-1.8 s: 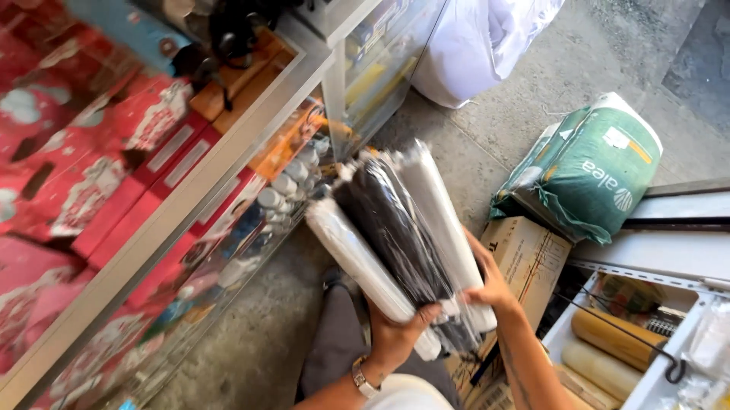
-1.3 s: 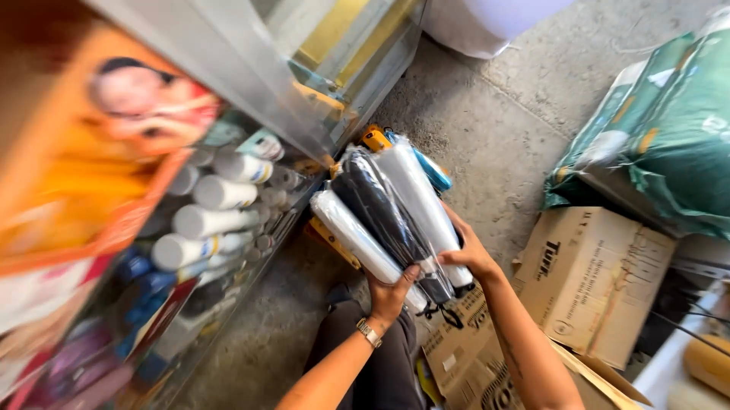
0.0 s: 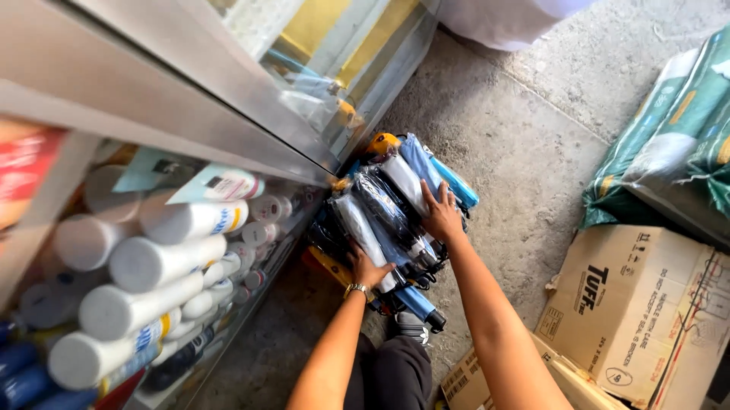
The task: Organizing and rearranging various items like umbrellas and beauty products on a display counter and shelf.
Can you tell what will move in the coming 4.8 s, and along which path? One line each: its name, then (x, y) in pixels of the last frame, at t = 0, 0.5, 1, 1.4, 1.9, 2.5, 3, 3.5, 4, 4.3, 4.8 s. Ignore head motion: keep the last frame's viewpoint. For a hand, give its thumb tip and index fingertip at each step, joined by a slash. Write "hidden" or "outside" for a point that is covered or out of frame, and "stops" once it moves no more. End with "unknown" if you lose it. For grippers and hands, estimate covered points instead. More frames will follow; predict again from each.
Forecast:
bundle of silver and black wrapped umbrellas: (383, 214) (404, 247) stops
left hand: (394, 266)/(347, 240) (378, 364)/(317, 326) unknown
right hand: (426, 224)/(425, 182) (452, 369)/(447, 332) (508, 352)/(505, 319) (421, 365)/(413, 333) outside unknown

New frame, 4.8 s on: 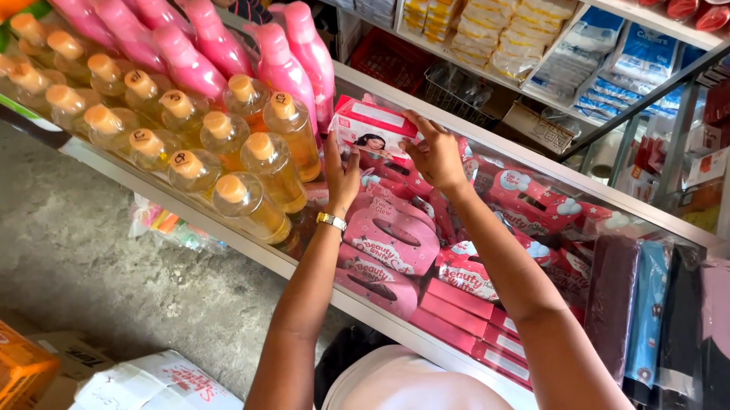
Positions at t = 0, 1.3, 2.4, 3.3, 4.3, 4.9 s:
pink and white beauty product box: (374, 133) (358, 231) (407, 93) (404, 124) stops
left hand: (356, 151)/(332, 129) (365, 259)/(313, 219) (432, 136)/(395, 93) outside outside outside
right hand: (402, 146)/(407, 115) (389, 258)/(407, 222) (554, 190)/(598, 143) outside outside outside

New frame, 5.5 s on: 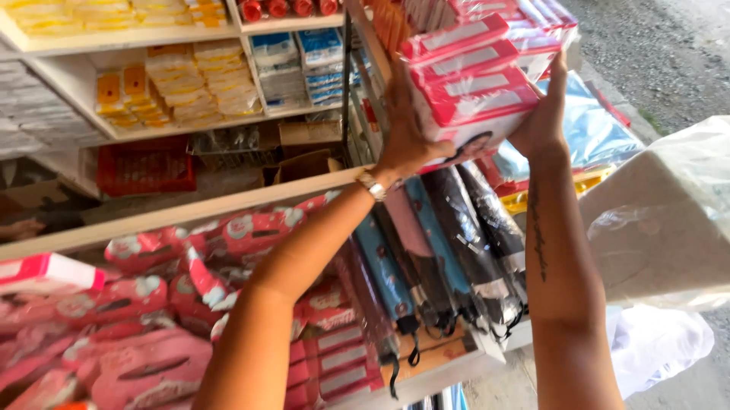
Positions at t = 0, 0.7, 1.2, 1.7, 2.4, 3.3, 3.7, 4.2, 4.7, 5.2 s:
pink and white beauty product box: (484, 123) (276, 274) (264, 313) (105, 338) outside outside outside stops
pink and white beauty product box: (474, 88) (280, 238) (293, 243) (293, 243) (293, 243) (293, 243) (293, 243) (277, 256) (222, 291) (75, 302)
pink and white beauty product box: (464, 64) (264, 224) (267, 229) stops
pink and white beauty product box: (454, 40) (257, 205) (263, 207) stops
left hand: (451, 147)/(394, 60) (267, 291)/(216, 216) (271, 323)/(218, 274) (141, 335)/(93, 315) (62, 279)/outside (55, 282)/(2, 273) (46, 296)/outside (225, 301)/(202, 269) (201, 342)/(149, 309) (62, 331)/(14, 324)
right hand: (566, 62)/(504, 50) (304, 237)/(309, 206) (292, 311)/(310, 273) (172, 340)/(160, 296) (93, 275)/(67, 230) (107, 273)/(98, 233) (122, 309)/(113, 262) (274, 304)/(303, 269) (244, 337)/(253, 297) (129, 363)/(130, 297)

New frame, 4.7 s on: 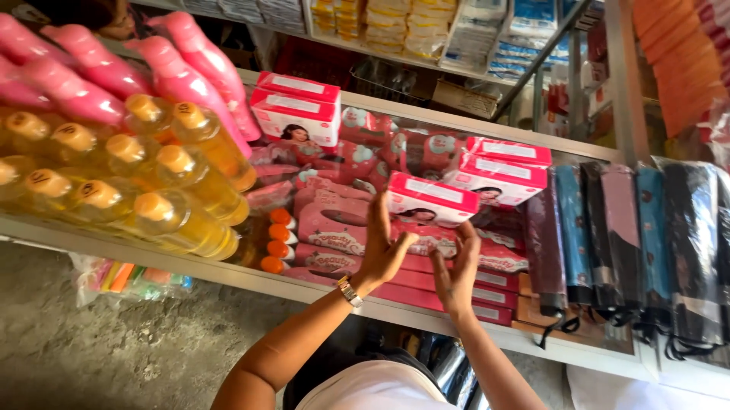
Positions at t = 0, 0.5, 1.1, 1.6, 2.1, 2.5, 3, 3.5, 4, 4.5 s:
pink and white beauty product box: (431, 202) (323, 154) (320, 135) (313, 133) (311, 126) stops
pink and white beauty product box: (497, 180) (497, 180) (497, 180) (497, 180) (497, 180) (490, 176) (381, 181) (326, 162) (317, 154) (308, 143)
left hand: (413, 232)/(384, 186) (312, 169)/(273, 148) (309, 162)/(277, 141) (307, 163)/(273, 143) (437, 200)/(420, 161) (463, 211)/(443, 167) (369, 216)/(331, 182) (317, 197)/(276, 168) (320, 199)/(278, 167) (382, 200)/(350, 149)
right hand: (432, 248)/(458, 220) (331, 220)/(356, 171) (328, 201)/(352, 150) (325, 199)/(350, 149) (494, 193)/(549, 181) (475, 207)/(524, 186) (385, 232)/(419, 189) (340, 220)/(361, 175) (330, 214)/(354, 171) (417, 195)/(459, 164)

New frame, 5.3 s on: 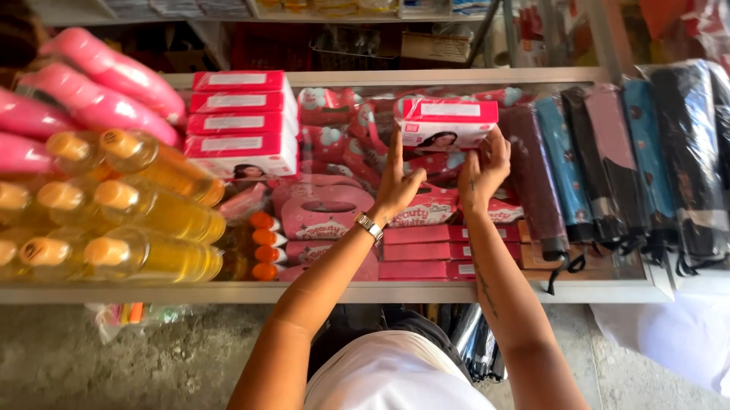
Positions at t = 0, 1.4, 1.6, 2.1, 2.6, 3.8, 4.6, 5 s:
maroon folded umbrella: (535, 180) (535, 180) (535, 180) (535, 180) (535, 180) (535, 174) (450, 173) (519, 196)
pink and white beauty product box: (448, 124) (242, 182) (269, 181) (382, 238) (382, 238) hidden hidden hidden
light blue bear-print folded umbrella: (563, 165) (563, 165) (563, 165) (563, 165) (563, 165) (552, 168) (511, 160) (510, 134)
bunch of black, pink and blue folded umbrellas: (639, 157) (639, 157) (639, 157) (639, 157) (639, 157) (593, 178) (545, 176) (546, 161)
black folded umbrella in plastic wrap: (706, 162) (706, 162) (706, 162) (706, 162) (706, 162) (700, 176) (666, 231) (653, 249)
left hand: (422, 171)/(396, 125) (289, 237)/(240, 194) (298, 238)/(254, 195) (487, 294)/(459, 242) (524, 226)/(507, 199) (550, 160)/(549, 168) (460, 161)/(475, 169) (464, 181)/(471, 197)
right hand: (474, 153)/(486, 121) (312, 224)/(320, 176) (327, 233)/(334, 186) (542, 363)/(547, 340) outside (683, 185)/(660, 191) (658, 255)/(652, 233) (658, 300)/(658, 264)

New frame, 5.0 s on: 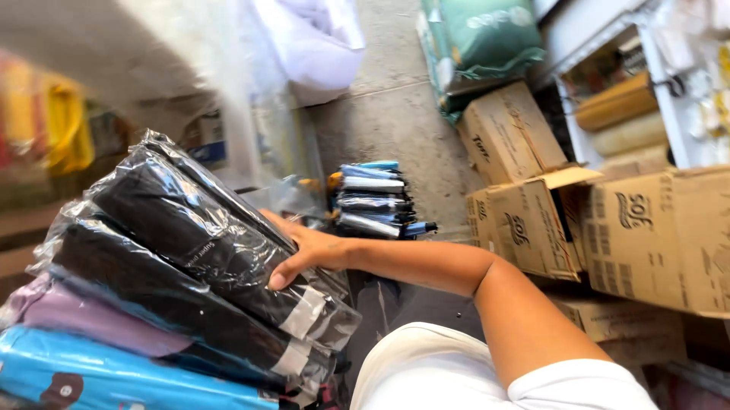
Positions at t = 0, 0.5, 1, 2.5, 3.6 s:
maroon folded umbrella: (218, 289) (240, 188) (595, 144) (660, 74) (504, 148)
light blue bear-print folded umbrella: (125, 378) (296, 173) (629, 153) (646, 104) (519, 127)
bunch of black, pink and blue folded umbrellas: (160, 302) (342, 142) (654, 189) (645, 175) (566, 212)
black folded umbrella in plastic wrap: (234, 233) (437, 153) (671, 236) (669, 230) (552, 358)
left hand: (214, 339)/(232, 324) (272, 221)/(297, 222) (601, 136)/(613, 151) (654, 110)/(626, 80) (520, 128)/(515, 132)
right hand: (279, 280)/(252, 213) (461, 210)/(454, 148) (651, 251)/(633, 229) (684, 218)/(691, 219) (562, 365)/(560, 343)

